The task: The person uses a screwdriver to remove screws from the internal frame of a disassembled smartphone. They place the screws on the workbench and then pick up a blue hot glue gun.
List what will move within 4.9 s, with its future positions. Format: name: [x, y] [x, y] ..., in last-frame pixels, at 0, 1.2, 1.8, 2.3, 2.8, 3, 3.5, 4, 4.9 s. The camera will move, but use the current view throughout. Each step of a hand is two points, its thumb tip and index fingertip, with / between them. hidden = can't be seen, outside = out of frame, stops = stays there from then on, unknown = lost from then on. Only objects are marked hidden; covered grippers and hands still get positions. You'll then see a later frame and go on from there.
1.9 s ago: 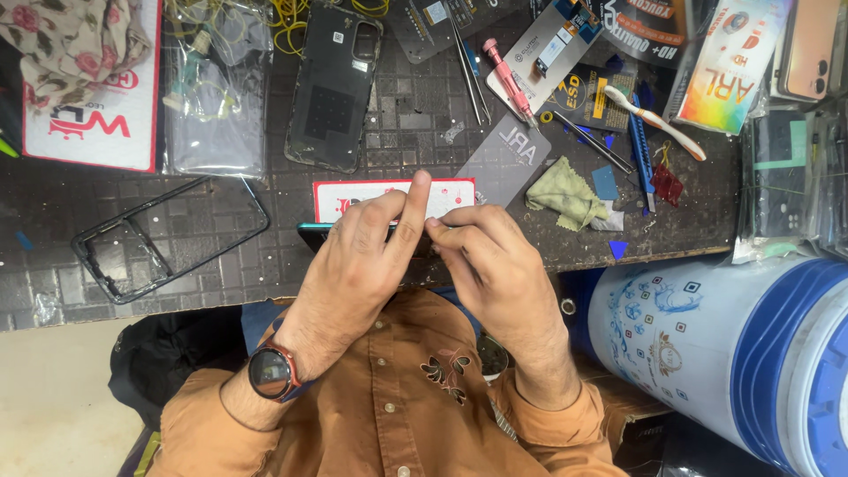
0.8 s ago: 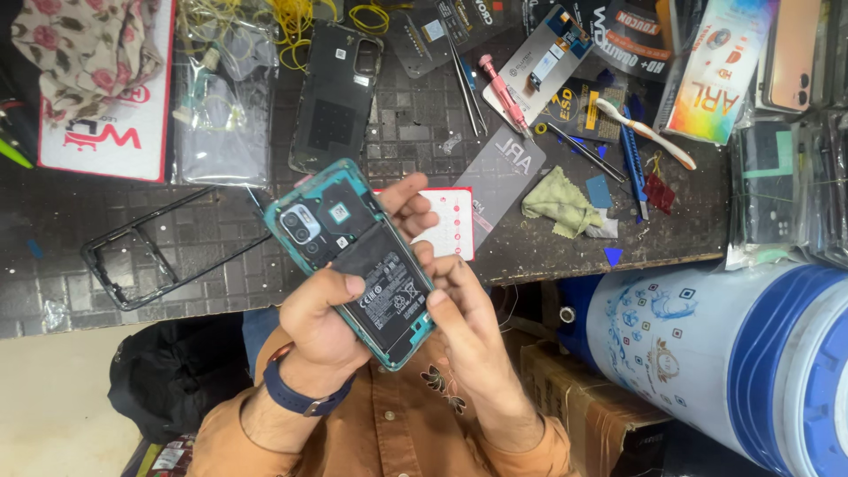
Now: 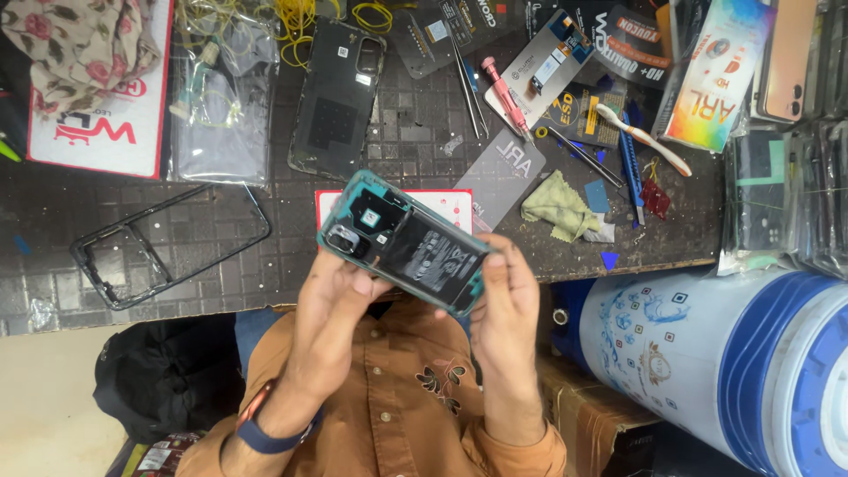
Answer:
left hand: [365, 276]/[377, 229] [366, 318]/[367, 275] [535, 417]/[563, 369] [527, 410]/[565, 332] [505, 428]/[541, 384] [467, 444]/[471, 416] [433, 418]/[435, 415] [397, 359]/[400, 358] [326, 281]/[329, 278]
right hand: [495, 255]/[473, 241] [453, 234]/[470, 198] [493, 315]/[424, 311] [650, 443]/[656, 406] [505, 339]/[499, 281] [434, 288]/[437, 217] [401, 270]/[406, 188] [399, 266]/[404, 188] [394, 271]/[403, 192]

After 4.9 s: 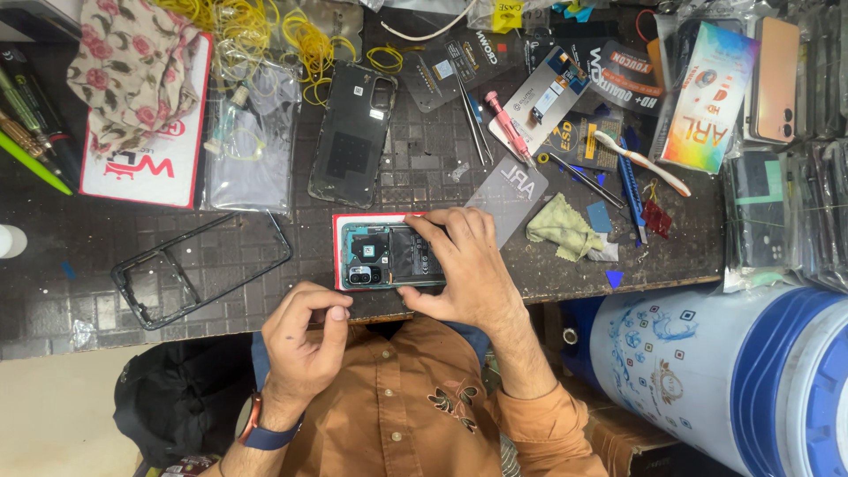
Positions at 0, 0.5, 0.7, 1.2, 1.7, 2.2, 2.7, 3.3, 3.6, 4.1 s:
teal smartphone with exposed battery: [407, 256] [406, 255] [405, 255] [404, 256] [404, 255] [408, 251] [425, 217] [392, 249] stops
left hand: [340, 303]/[343, 299] [342, 302]/[344, 298] [343, 303]/[345, 298] [345, 303]/[347, 299] [344, 304]/[346, 299] [344, 305]/[344, 300] [347, 297]/[340, 287] [343, 288]/[331, 269] [344, 290]/[331, 267] [345, 298]/[333, 277]
right hand: [405, 292]/[413, 216] [403, 292]/[412, 217] [402, 292]/[412, 217] [403, 293]/[409, 217] [409, 292]/[412, 216] [414, 289]/[414, 210] [444, 254]/[427, 196] [395, 290]/[407, 209] [396, 290]/[404, 210] [402, 287]/[400, 208]

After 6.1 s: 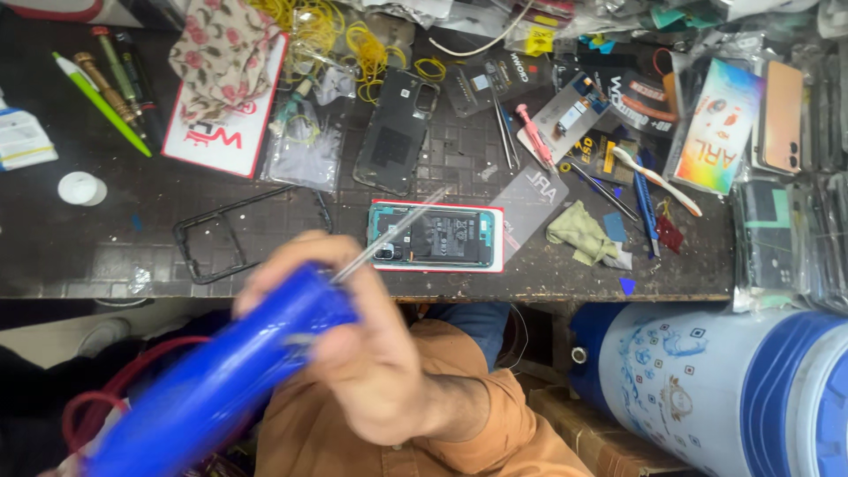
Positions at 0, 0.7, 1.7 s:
blue electric tool with metal shaft: [225, 371] [471, 380] [507, 360]
black power adapter with red cable: hidden [425, 358] [488, 376]
right hand: [333, 348]/[276, 292] [472, 390]/[496, 317] [470, 401]/[543, 378]

